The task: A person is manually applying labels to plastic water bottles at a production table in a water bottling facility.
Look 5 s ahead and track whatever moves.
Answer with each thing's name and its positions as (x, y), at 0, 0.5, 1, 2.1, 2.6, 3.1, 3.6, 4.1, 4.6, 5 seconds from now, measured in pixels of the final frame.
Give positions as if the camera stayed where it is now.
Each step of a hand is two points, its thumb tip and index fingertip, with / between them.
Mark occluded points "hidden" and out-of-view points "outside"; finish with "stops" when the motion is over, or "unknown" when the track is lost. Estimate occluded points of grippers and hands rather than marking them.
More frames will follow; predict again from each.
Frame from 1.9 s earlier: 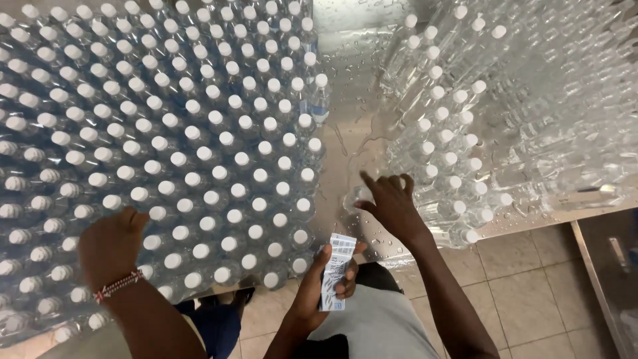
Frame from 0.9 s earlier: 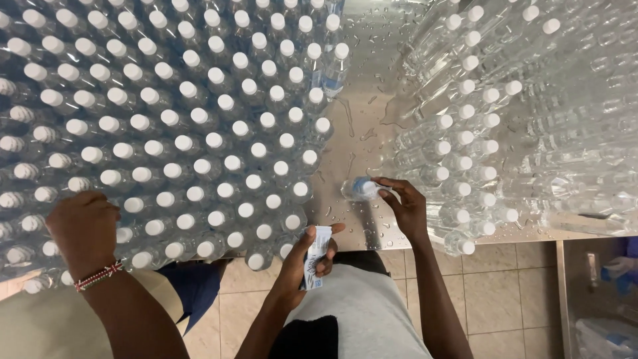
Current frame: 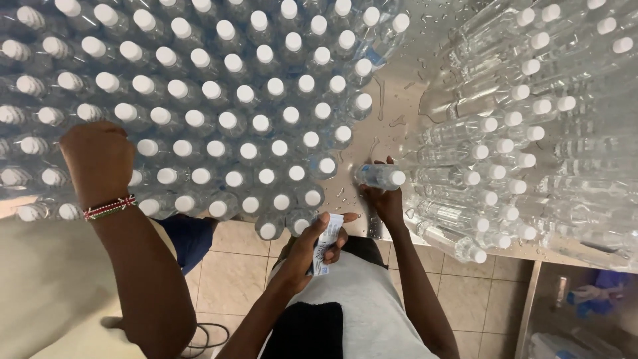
stack of blue and white labels: (327, 244) (318, 242) (313, 225) (349, 254) (377, 250) (357, 260) (352, 264) (319, 266) (318, 257) (305, 238)
white-capped water bottle: (380, 177) (386, 124) hidden hidden hidden hidden hidden hidden hidden hidden
white-capped water bottle: hidden hidden hidden (395, 186) (395, 186) (395, 186) (394, 183) (388, 176) (392, 132) (404, 29)
blue and white sleeve label: (375, 177) (380, 126) hidden hidden hidden hidden hidden hidden hidden hidden
blue and white sleeve label: hidden hidden hidden hidden hidden (405, 187) (396, 182) (382, 177) (389, 134) (399, 37)
left hand: (324, 214)/(352, 214) (315, 211)/(346, 212) (311, 201)/(340, 204) (362, 224)/(366, 242) (382, 230)/(394, 240) (356, 231)/(375, 227) (350, 236)/(371, 233) (319, 241)/(345, 238) (318, 231)/(344, 229) (141, 147)/(145, 146)
right hand: (359, 184)/(388, 155) (366, 136)/(386, 125) (380, 113)/(392, 85) (367, 226)/(364, 200) (405, 220)/(404, 208) (422, 196)/(421, 183) (383, 194)/(416, 167) (367, 188)/(376, 179) (373, 145)/(392, 132) (384, 55)/(402, 42)

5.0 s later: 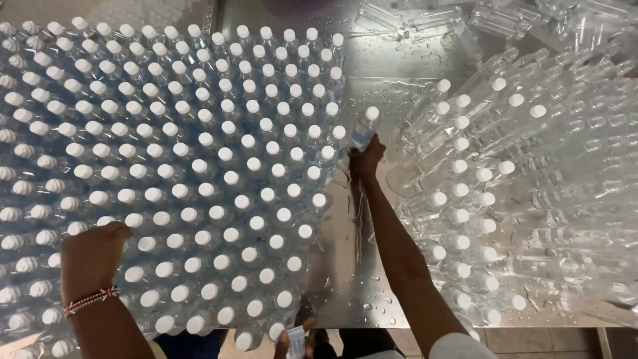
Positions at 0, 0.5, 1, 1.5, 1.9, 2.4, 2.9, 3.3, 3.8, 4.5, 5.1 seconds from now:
stack of blue and white labels: (296, 342) (299, 329) (316, 316) (327, 339) (339, 347) (327, 338) (327, 343) (322, 347) (313, 355) (297, 345) (310, 332)
white-capped water bottle: hidden hidden (406, 211) (359, 279) (358, 280) (358, 280) (355, 277) (357, 271) (359, 240) (364, 77) hidden
blue and white sleeve label: hidden hidden hidden hidden hidden (364, 275) (359, 273) (353, 271) (354, 242) (362, 86) hidden
left hand: (138, 275)/(140, 275) (108, 246)/(125, 246) (120, 234)/(123, 239) (325, 306)/(351, 315) (338, 318)/(363, 321) (322, 309)/(351, 305) (323, 312)/(350, 310) (315, 317)/(343, 312) (304, 325)/(334, 318) (287, 322)/(318, 311) (299, 300)/(331, 294)
right hand: (353, 150)/(366, 138) (376, 155)/(379, 138) (394, 203)/(403, 203) (345, 293)/(351, 270) (353, 313)/(350, 306) (381, 272)/(376, 262) (355, 296)/(375, 264) (350, 285)/(366, 251) (347, 255)/(357, 238) (351, 101)/(366, 83) (386, 101)/(391, 107)

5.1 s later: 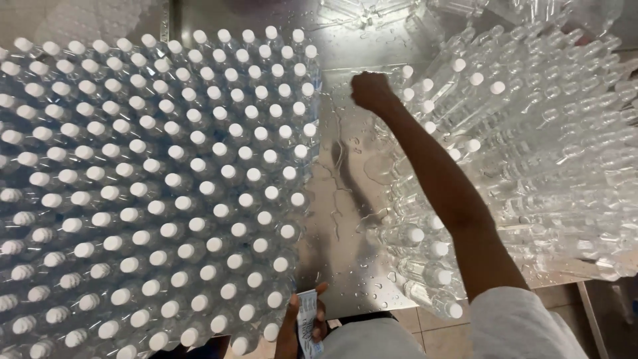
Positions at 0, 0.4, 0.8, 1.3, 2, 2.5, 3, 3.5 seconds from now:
stack of blue and white labels: (309, 323) (301, 345) (311, 340) (324, 354) (324, 343) stops
white-capped water bottle: hidden (385, 135) (346, 233) (346, 256) stops
blue and white sleeve label: hidden hidden hidden hidden (362, 239) (355, 250) (350, 255) (352, 246)
left hand: (295, 294)/(326, 285) (289, 316)/(323, 306) (301, 314)/(338, 307) (318, 321)/(340, 330) (317, 315)/(351, 306) (319, 313)/(348, 305) (315, 313)/(345, 306) (314, 318)/(345, 309)
right hand: (357, 92)/(363, 97) (382, 117)/(393, 112) (353, 235)/(354, 218) (327, 328)/(322, 308) (379, 241)/(377, 228) (376, 245)/(368, 238) (368, 257)/(364, 249) (344, 263)/(371, 228)

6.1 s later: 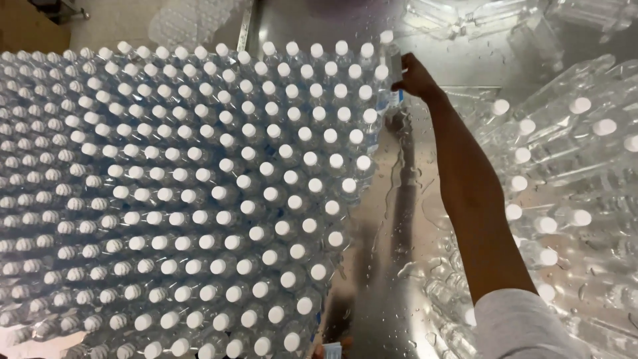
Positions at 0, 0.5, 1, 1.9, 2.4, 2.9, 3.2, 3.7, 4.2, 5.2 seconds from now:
white-capped water bottle: hidden hidden (473, 132) (397, 336) (398, 333) (398, 333) (398, 333) (400, 312) (399, 312) (395, 116)
blue and white sleeve label: hidden hidden hidden hidden hidden (403, 338) (403, 329) (395, 312) (391, 313) (394, 127)
right hand: (391, 89)/(397, 64) (395, 98)/(399, 56) (474, 129)/(488, 97) outside/(392, 325) outside (422, 342)/(422, 338) (399, 355)/(418, 327) (383, 324)/(416, 292) (391, 325)/(416, 304) (398, 139)/(412, 107)

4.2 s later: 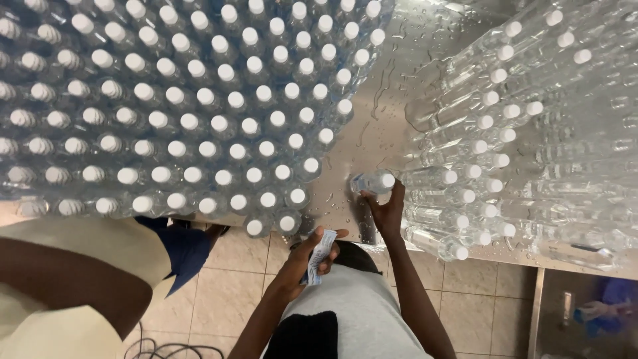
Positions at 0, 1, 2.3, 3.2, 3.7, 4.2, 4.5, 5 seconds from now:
stack of blue and white labels: (320, 256) (286, 253) (324, 262) (334, 252) (333, 251) (333, 251) (331, 252) (328, 256)
white-capped water bottle: (372, 182) (385, 10) hidden hidden hidden hidden hidden hidden
blue and white sleeve label: (365, 183) (382, 23) hidden hidden hidden hidden hidden hidden
blue and white sleeve label: hidden hidden hidden (388, 208) (403, 208) (389, 196) (385, 197) (373, 197)
left hand: (319, 229)/(347, 232) (276, 229)/(304, 226) (330, 234)/(358, 242) (340, 225)/(364, 232) (338, 224)/(361, 230) (338, 224)/(361, 230) (335, 223)/(355, 230) (331, 228)/(352, 234)
right hand: (364, 193)/(386, 177) (384, 36)/(402, 4) (364, 218)/(368, 184) (400, 199)/(402, 191) (412, 200)/(411, 197) (408, 201)/(408, 195) (380, 213)/(398, 198) (366, 210)/(400, 180)

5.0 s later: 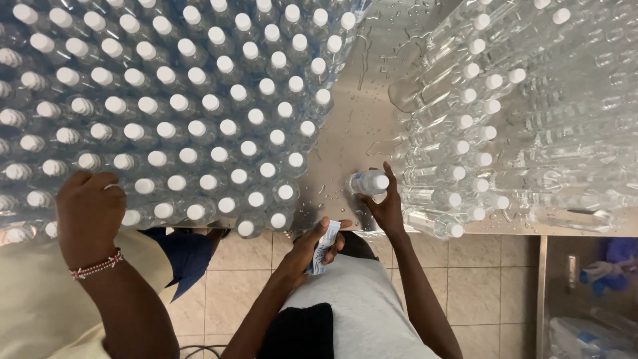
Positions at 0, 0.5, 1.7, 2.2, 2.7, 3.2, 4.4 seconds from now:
stack of blue and white labels: (324, 246) (319, 249) hidden (310, 243) (314, 250) (323, 264) (325, 257)
white-capped water bottle: (368, 182) (366, 181) outside outside outside hidden hidden
white-capped water bottle: hidden hidden hidden (446, 35) (393, 61) (365, 169) (381, 165)
blue and white sleeve label: (365, 182) (360, 183) outside outside outside hidden hidden
right hand: (359, 196)/(390, 163) (352, 192)/(358, 187) outside (439, 10)/(470, 13) (391, 54)/(397, 35) (374, 173)/(374, 149) (406, 161)/(406, 153)

